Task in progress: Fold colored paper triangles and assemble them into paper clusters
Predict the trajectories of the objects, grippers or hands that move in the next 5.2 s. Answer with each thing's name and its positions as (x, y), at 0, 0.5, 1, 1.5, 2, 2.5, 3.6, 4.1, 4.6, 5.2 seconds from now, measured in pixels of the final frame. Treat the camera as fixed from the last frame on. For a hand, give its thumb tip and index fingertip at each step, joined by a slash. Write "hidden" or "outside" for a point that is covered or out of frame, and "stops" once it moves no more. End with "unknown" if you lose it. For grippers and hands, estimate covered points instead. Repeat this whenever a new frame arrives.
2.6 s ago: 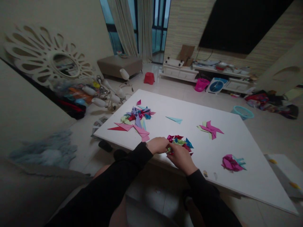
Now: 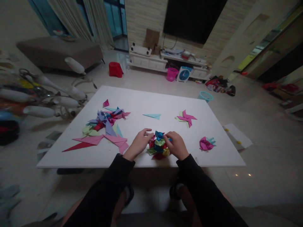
shiny blue paper crane: (160, 135) (163, 136) (162, 136) (160, 134) (159, 135) (159, 135) (163, 132) (164, 132) (164, 133) (171, 135)
left hand: (154, 133)/(153, 130) (162, 135)/(162, 134) (155, 134)/(155, 131) (152, 129)/(154, 129) (150, 128)/(152, 128) (154, 129)/(155, 129) (162, 129)/(160, 127) (163, 131)/(162, 129) (163, 133)/(162, 130) (161, 132)/(160, 130)
right hand: (163, 136)/(163, 139) (166, 138)/(166, 140) (171, 137)/(170, 137) (165, 136)/(160, 132) (162, 135)/(160, 136) (163, 137)/(157, 133) (163, 135)/(163, 131) (164, 134)/(163, 135) (163, 135)/(163, 135) (173, 133)/(173, 136)

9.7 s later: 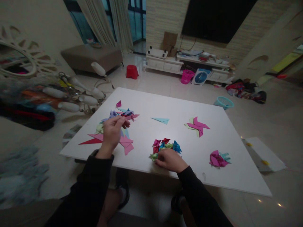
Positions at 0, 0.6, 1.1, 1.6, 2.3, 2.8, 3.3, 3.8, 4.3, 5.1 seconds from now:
red paper crane: hidden hidden (127, 121) (158, 143) (162, 149) (162, 148) (162, 147) (162, 147) (162, 147) (165, 147)
right hand: (157, 160)/(161, 162) (158, 158)/(161, 160) (164, 151)/(166, 155) (171, 140)/(170, 134) (168, 146)/(166, 145) (167, 146)/(166, 147) (168, 144)/(167, 139) (166, 147)/(165, 147) (165, 147)/(165, 148) (171, 143)/(169, 142)

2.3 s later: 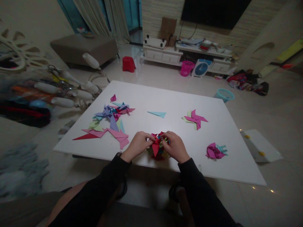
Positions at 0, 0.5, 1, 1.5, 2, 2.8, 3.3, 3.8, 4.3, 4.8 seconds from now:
left hand: (152, 142)/(157, 141) (153, 139)/(155, 138) (153, 138)/(154, 138) (154, 139)/(155, 139) stops
right hand: (163, 140)/(160, 139) (162, 140)/(161, 141) (163, 137)/(161, 133) (161, 141)/(160, 141) (160, 140)/(159, 141) (165, 136)/(163, 136) (162, 138)/(162, 140) stops

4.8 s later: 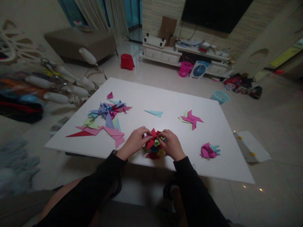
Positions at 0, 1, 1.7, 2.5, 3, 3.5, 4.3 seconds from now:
red paper crane: (152, 139) (149, 140) (148, 142) (194, 141) (200, 145) stops
left hand: (152, 136)/(152, 137) (150, 136)/(150, 136) (150, 135)/(150, 137) (149, 129)/(148, 132) (146, 129)/(146, 133) (145, 139)/(146, 140) (135, 131)/(137, 132)
right hand: (158, 137)/(157, 139) (156, 137)/(154, 135) (155, 139)/(155, 140) (202, 141)/(201, 142) (208, 145)/(209, 145) (179, 137)/(182, 129) (146, 144)/(143, 139)

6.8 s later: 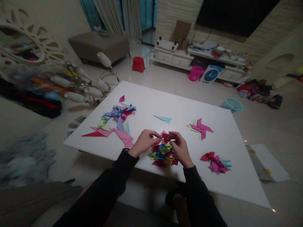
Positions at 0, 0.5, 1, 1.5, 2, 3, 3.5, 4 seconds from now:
pink paper crane: (165, 137) (167, 136) (169, 136) (167, 136) (164, 137) (164, 139) (165, 145) (165, 144)
right hand: (170, 141)/(169, 134) (169, 139)/(168, 134) (170, 137)/(169, 134) (170, 137)/(168, 139) (171, 139)/(171, 136) (173, 142)/(170, 139) (170, 145)/(168, 146) (170, 144)/(170, 146)

